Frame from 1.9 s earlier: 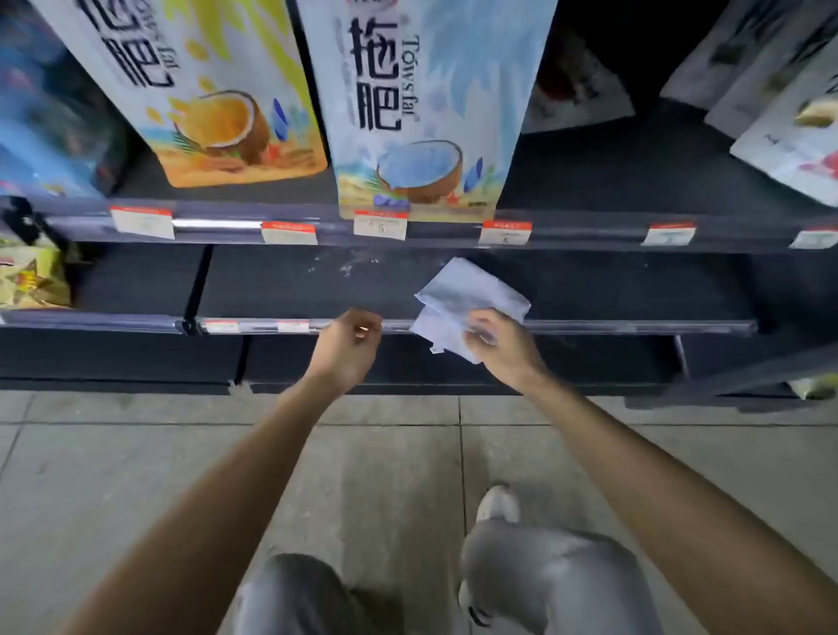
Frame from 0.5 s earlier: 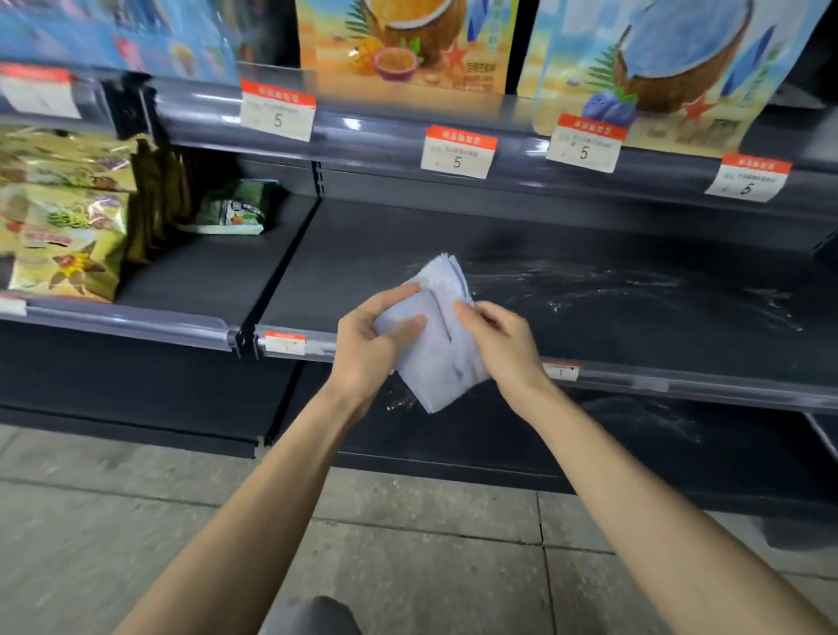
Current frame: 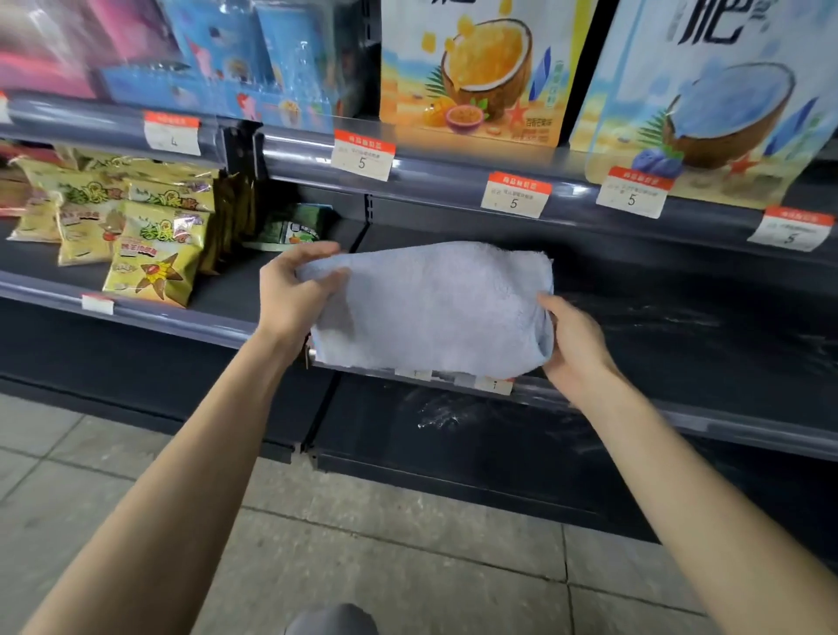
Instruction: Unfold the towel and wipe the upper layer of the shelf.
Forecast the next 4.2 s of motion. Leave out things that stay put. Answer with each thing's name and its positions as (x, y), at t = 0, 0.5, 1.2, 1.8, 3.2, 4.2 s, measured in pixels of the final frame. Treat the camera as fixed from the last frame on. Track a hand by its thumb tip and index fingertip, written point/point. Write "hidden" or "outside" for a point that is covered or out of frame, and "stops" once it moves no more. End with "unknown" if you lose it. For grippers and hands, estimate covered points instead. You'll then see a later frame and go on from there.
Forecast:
light blue towel: (432, 309) (443, 341) (426, 339) (443, 277) (489, 285) (484, 298)
left hand: (346, 271)/(339, 251) (366, 282)/(358, 243) (409, 334)/(399, 309) (434, 270)/(422, 246) (487, 263)/(478, 248) (485, 254)/(479, 242)
right hand: (535, 297)/(522, 295) (535, 336)/(554, 299) (451, 345)/(448, 323) (456, 282)/(463, 262) (506, 295)/(509, 284) (486, 305)/(493, 282)

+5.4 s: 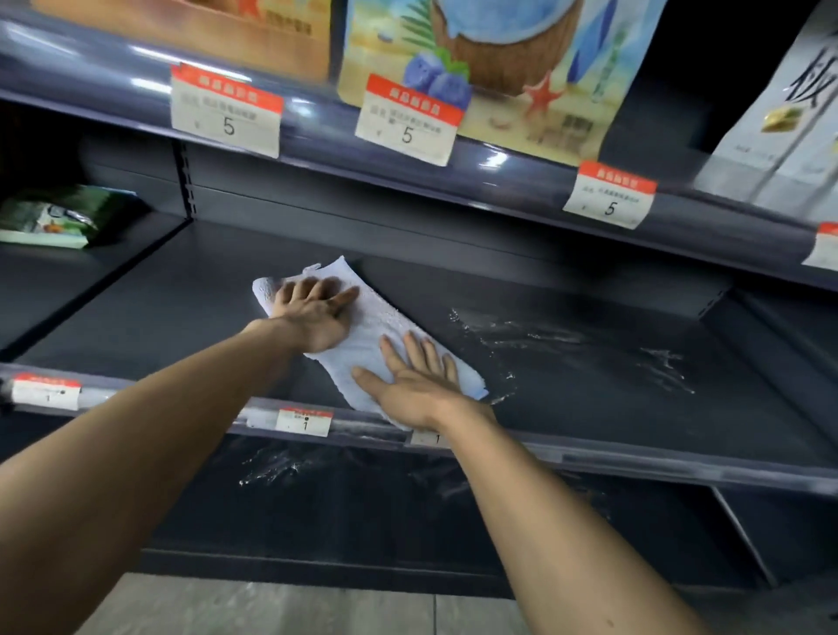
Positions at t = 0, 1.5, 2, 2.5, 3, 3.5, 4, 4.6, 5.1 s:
light blue towel: (369, 338) (560, 358) (557, 367) (658, 381) (583, 373) (640, 374) (740, 396) (633, 376) (669, 373)
left hand: (353, 308)/(357, 286) (558, 324)/(542, 303) (553, 338)/(536, 313) (659, 354)/(640, 332) (577, 345)/(562, 322) (644, 350)/(629, 326) (760, 372)/(745, 352) (633, 349)/(606, 330) (664, 349)/(646, 329)
right hand: (356, 371)/(381, 336) (576, 370)/(581, 346) (573, 381)/(574, 354) (669, 393)/(678, 373) (600, 388)/(604, 364) (657, 385)/(663, 367) (766, 404)/(775, 396) (661, 393)/(664, 371) (702, 387)/(701, 368)

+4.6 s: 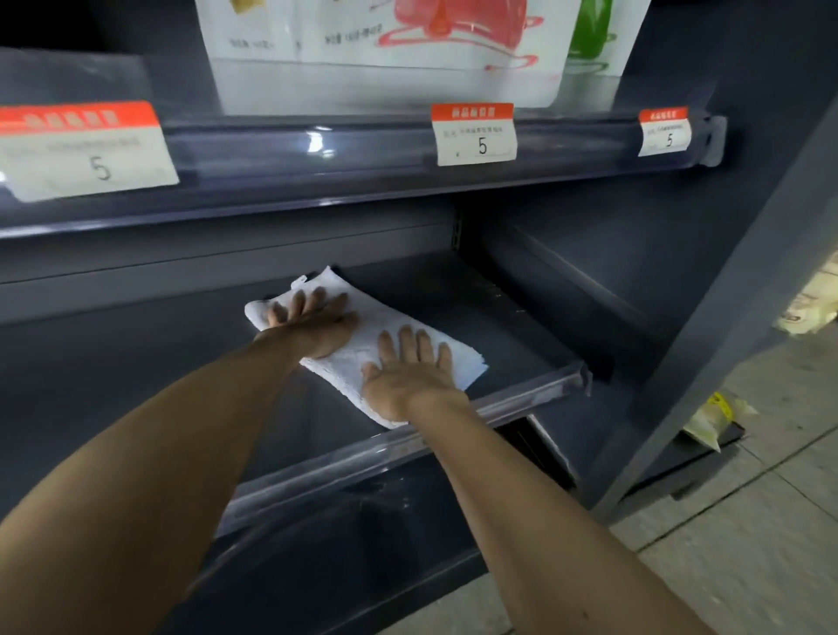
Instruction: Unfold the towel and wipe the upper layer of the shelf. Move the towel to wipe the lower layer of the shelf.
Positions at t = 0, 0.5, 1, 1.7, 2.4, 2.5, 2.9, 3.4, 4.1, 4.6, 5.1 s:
light blue towel: (363, 344) (408, 323) (475, 297) (391, 334) (465, 324) (458, 333) (369, 383) (72, 550) outside outside outside
left hand: (356, 314)/(341, 299) (396, 299)/(386, 281) (468, 275)/(456, 263) (364, 320)/(329, 319) (447, 320)/(424, 302) (433, 328)/(411, 311) (318, 360)/(317, 357) outside outside outside outside
right hand: (372, 360)/(387, 328) (427, 329)/(434, 305) (496, 299)/(509, 282) (410, 332)/(411, 308) (492, 311)/(506, 299) (485, 321)/(495, 311) (410, 350)/(419, 353) (129, 480)/(183, 488) outside outside outside

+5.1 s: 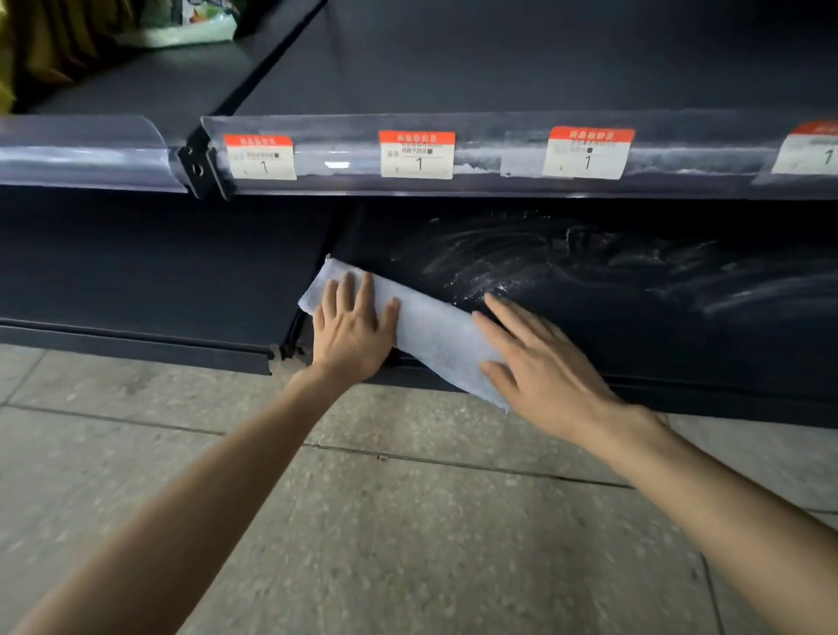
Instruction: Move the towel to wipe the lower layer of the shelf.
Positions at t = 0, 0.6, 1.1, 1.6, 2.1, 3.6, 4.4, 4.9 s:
light blue towel: (426, 333) (428, 290) (632, 284) (534, 279) (599, 286) (737, 279) (817, 298) (783, 312)
left hand: (393, 298)/(364, 268) (427, 229)/(392, 202) (634, 222)/(622, 189) (521, 237)/(505, 204) (599, 226)/(589, 195) (733, 233)/(727, 201) (800, 254)/(779, 222) (780, 272)/(748, 240)
right hand: (484, 362)/(480, 311) (449, 332)/(446, 295) (651, 327)/(652, 294) (548, 340)/(550, 297) (621, 336)/(619, 299) (758, 337)/(763, 296) outside (827, 387)/(811, 344)

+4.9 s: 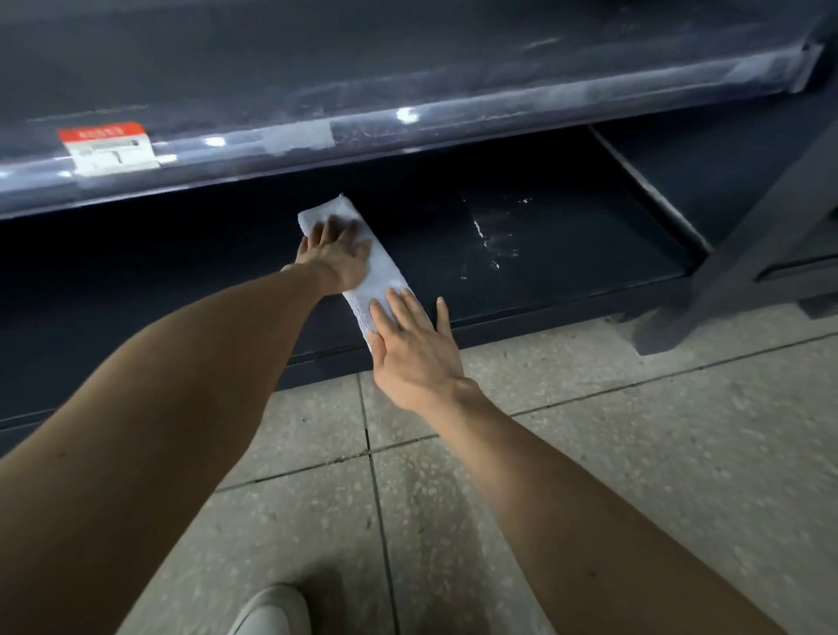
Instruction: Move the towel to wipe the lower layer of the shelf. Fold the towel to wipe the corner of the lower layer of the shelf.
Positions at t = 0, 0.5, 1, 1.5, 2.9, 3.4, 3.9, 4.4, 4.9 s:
light blue towel: (367, 272) (416, 242) (513, 232) (440, 250) (604, 309) (584, 386) (559, 379) (559, 340) (603, 269)
left hand: (368, 239)/(355, 217) (419, 206)/(400, 178) (519, 196)/(508, 171) (440, 220)/(424, 196) (633, 312)/(650, 282) (630, 360)/(628, 359) (584, 347)/(566, 344) (577, 301)/(556, 310) (503, 259)/(491, 255)
right hand: (374, 327)/(375, 294) (419, 277)/(423, 249) (512, 265)/(520, 239) (436, 301)/(441, 269) (724, 333)/(721, 315) (682, 346)/(673, 331) (626, 322)/(619, 335) (587, 351)/(597, 318) (605, 271)/(657, 243)

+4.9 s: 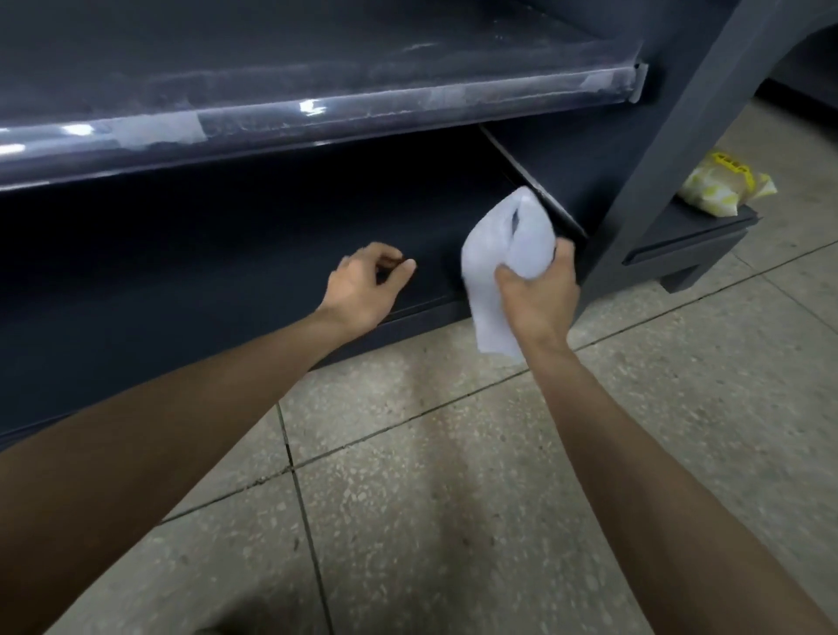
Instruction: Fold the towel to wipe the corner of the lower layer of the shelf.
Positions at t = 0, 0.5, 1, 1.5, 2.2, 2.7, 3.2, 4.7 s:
light blue towel: (501, 264) (441, 281) (424, 238) (441, 328) (480, 341) (424, 234) (468, 181) (380, 255)
left hand: (411, 259)/(401, 256) (349, 281)/(329, 254) (330, 273)/(315, 243) (313, 304)/(296, 278) (339, 298)/(328, 278) (385, 282)/(362, 260) (408, 274)/(380, 252) (227, 329)/(198, 302)
right hand: (503, 266)/(544, 239) (427, 269)/(448, 242) (412, 224)/(413, 201) (471, 335)/(455, 313) (497, 340)/(503, 319) (401, 225)/(411, 196) (457, 185)/(463, 170) (345, 242)/(361, 217)

